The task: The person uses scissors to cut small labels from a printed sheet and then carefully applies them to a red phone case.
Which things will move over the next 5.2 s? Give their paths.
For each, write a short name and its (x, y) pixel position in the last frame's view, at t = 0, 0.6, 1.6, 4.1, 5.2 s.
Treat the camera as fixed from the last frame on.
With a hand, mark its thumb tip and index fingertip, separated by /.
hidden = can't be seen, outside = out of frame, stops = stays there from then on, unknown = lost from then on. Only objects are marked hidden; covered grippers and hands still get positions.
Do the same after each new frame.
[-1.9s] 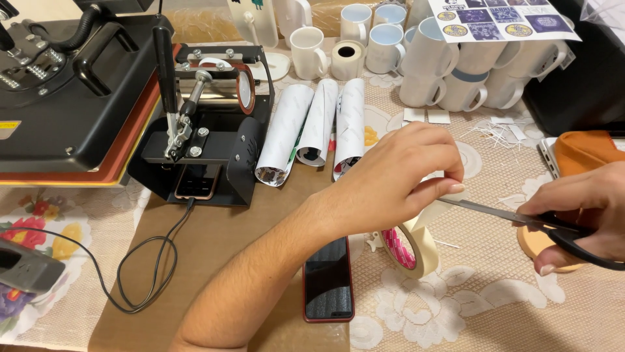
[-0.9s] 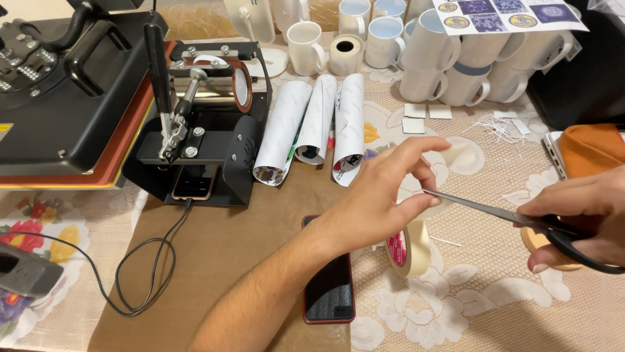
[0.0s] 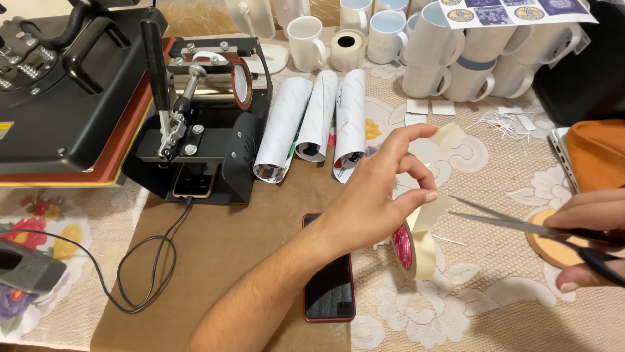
black-handled scissors: (547, 232) (526, 226) (533, 223) hidden (541, 227)
small piece of masking tape: (447, 136) (450, 137) (454, 136) (226, 177) (232, 186)
small piece of masking tape: hidden (438, 200) (443, 197) hidden (225, 175)
left hand: (430, 196)/(435, 134) (428, 195)/(436, 134) (433, 194)/(440, 133) (259, 180)/(230, 133) (435, 204)/(430, 203)
right hand: (562, 288)/(545, 222) (532, 272)/(515, 222) (537, 267)/(518, 216) unknown

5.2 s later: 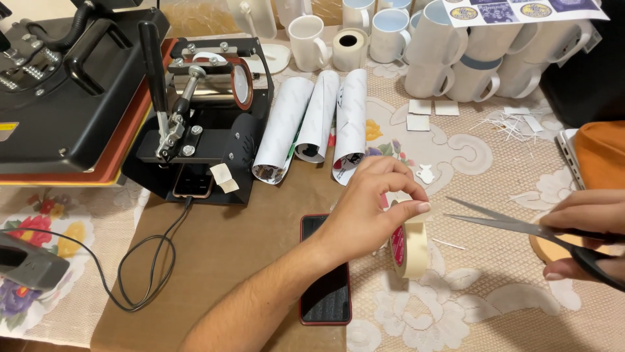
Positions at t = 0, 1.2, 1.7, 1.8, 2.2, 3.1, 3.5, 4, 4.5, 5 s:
black-handled scissors: (542, 232) (516, 223) (501, 218) (501, 218) (502, 218) (506, 218) (511, 228) (496, 224) (493, 220) (493, 218)
roll of masking tape: (409, 247) (405, 246) (416, 238) (416, 238) (414, 240) (409, 247) (407, 246) (407, 243) (411, 237) (411, 234)
small piece of masking tape: hidden (413, 199) (223, 150) stops
small piece of masking tape: hidden hidden hidden hidden hidden hidden hidden (416, 206) (291, 137) (230, 128)
left hand: (428, 206)/(424, 205) (414, 192)/(410, 189) (225, 150)/(213, 151) (228, 152)/(216, 153) (230, 145)/(219, 116) (419, 214)/(415, 210) (415, 208)/(411, 204) (419, 207)/(414, 203) (299, 138)/(293, 138) (238, 130)/(221, 126)
right hand: (549, 276)/(542, 222) (515, 259)/(505, 225) (518, 255)/(506, 203) unknown

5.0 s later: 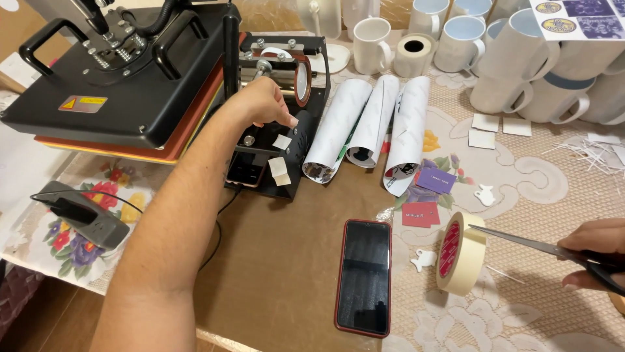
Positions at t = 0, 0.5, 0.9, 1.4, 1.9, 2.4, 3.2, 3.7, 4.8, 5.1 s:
black-handled scissors: (561, 252) (564, 254) (566, 261) (574, 272) (500, 268) (577, 287) (585, 266) (584, 262) (568, 256) (567, 260)
roll of masking tape: (460, 254) (460, 256) (463, 268) (466, 266) (467, 267) (470, 262) (470, 263) (464, 251) stops
small piece of masking tape: hidden hidden hidden hidden hidden hidden (502, 231) (418, 221) (285, 186) (289, 190)
left hand: (298, 125)/(282, 120) (326, 121)/(313, 88) (479, 244)/(477, 235) (483, 239)/(476, 236) (498, 233)/(493, 234) (502, 225)/(494, 226) (504, 229)/(498, 229) (418, 222)/(407, 221) (294, 189)/(275, 185) (333, 226)/(318, 232)
right hand: (564, 286)/(560, 247) (566, 286)/(563, 248) (561, 276)/(564, 256) (520, 281)/(550, 269) (451, 274)/(489, 283) (561, 339)/(556, 297) (578, 310)/(570, 271) (578, 300)/(573, 265) (564, 294)/(562, 254) (564, 294)/(564, 261)

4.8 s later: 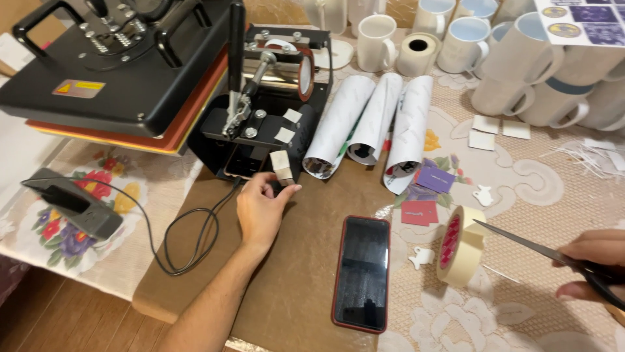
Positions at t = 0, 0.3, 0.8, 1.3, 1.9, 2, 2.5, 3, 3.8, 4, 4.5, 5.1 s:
black-handled scissors: (564, 260) (565, 264) (570, 254) (583, 245) (490, 265) (500, 262) (562, 290) (594, 262) (594, 261) (579, 258) (560, 256) (562, 257)
roll of masking tape: (460, 246) (459, 250) (471, 260) (469, 259) (462, 255) (460, 259) (471, 251) (471, 256) (464, 245) stops
small piece of masking tape: hidden hidden hidden hidden hidden hidden hidden (512, 222) (404, 145) (314, 122) (293, 206) (290, 191)
left hand: (295, 185)/(276, 181) (336, 223)/(321, 228) (490, 226)/(490, 219) (489, 226)/(485, 223) (492, 221)/(488, 220) (494, 219)/(489, 219) (506, 215)/(498, 214) (508, 216)/(501, 214) (410, 149)/(400, 145) (320, 118)/(306, 119) (294, 207)/(289, 206) (290, 191)/(284, 191)
right hand: (559, 297)/(558, 258) (560, 297)/(561, 265) (564, 277)/(570, 253) (597, 251)/(594, 234) (450, 271)/(485, 280) (456, 266)/(488, 277) (531, 325)/(531, 285) (588, 315)/(593, 270) (586, 305)/(593, 271) (574, 299)/(582, 267) (559, 298)/(562, 264) (559, 300)/(567, 267)

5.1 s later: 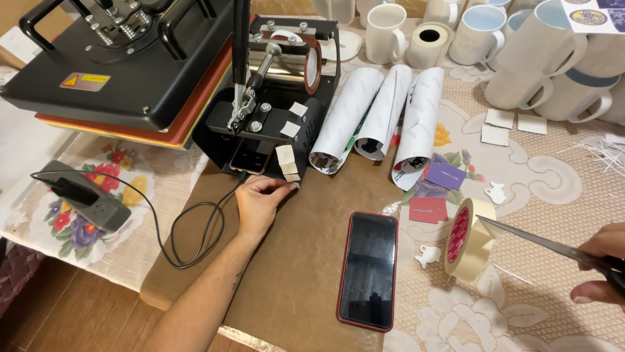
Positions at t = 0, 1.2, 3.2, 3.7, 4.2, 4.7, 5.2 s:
black-handled scissors: (576, 255) (602, 246) hidden hidden (579, 256) (586, 262) (586, 259)
roll of masking tape: (470, 241) (472, 253) hidden hidden (470, 241) (466, 248) (473, 254)
small piece of masking tape: hidden hidden (224, 155) (194, 146) (190, 142) stops
left hand: (295, 185)/(288, 185) (497, 224)/(496, 216) (225, 159)/(224, 162) (200, 146)/(188, 145) (194, 136)/(171, 132) (482, 233)/(482, 222) (492, 228)/(493, 219)
right hand: (572, 299)/(582, 266) (596, 266)/(609, 247) unknown

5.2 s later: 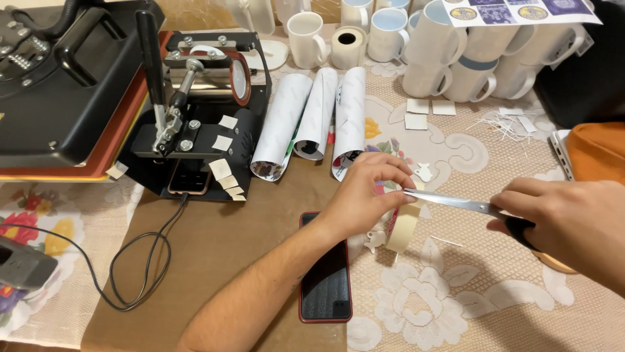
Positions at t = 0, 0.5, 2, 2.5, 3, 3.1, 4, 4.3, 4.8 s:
black-handled scissors: (490, 209) (492, 226) hidden hidden (483, 210) (477, 216) (488, 200) (479, 188) (479, 188)
roll of masking tape: (403, 224) (400, 223) hidden hidden (421, 211) (412, 216) (408, 215) (409, 217) (409, 223)
small piece of masking tape: hidden hidden (136, 191) (128, 178) stops
left hand: (414, 199)/(413, 190) (418, 193)/(415, 191) (141, 191)/(132, 194) (133, 177)/(125, 181) (145, 192)/(133, 219) (232, 213)/(222, 230) (418, 239)/(414, 192) (423, 244)/(416, 197) (414, 229)/(419, 203)
right hand: (489, 220)/(497, 209) (491, 260)/(503, 234) unknown

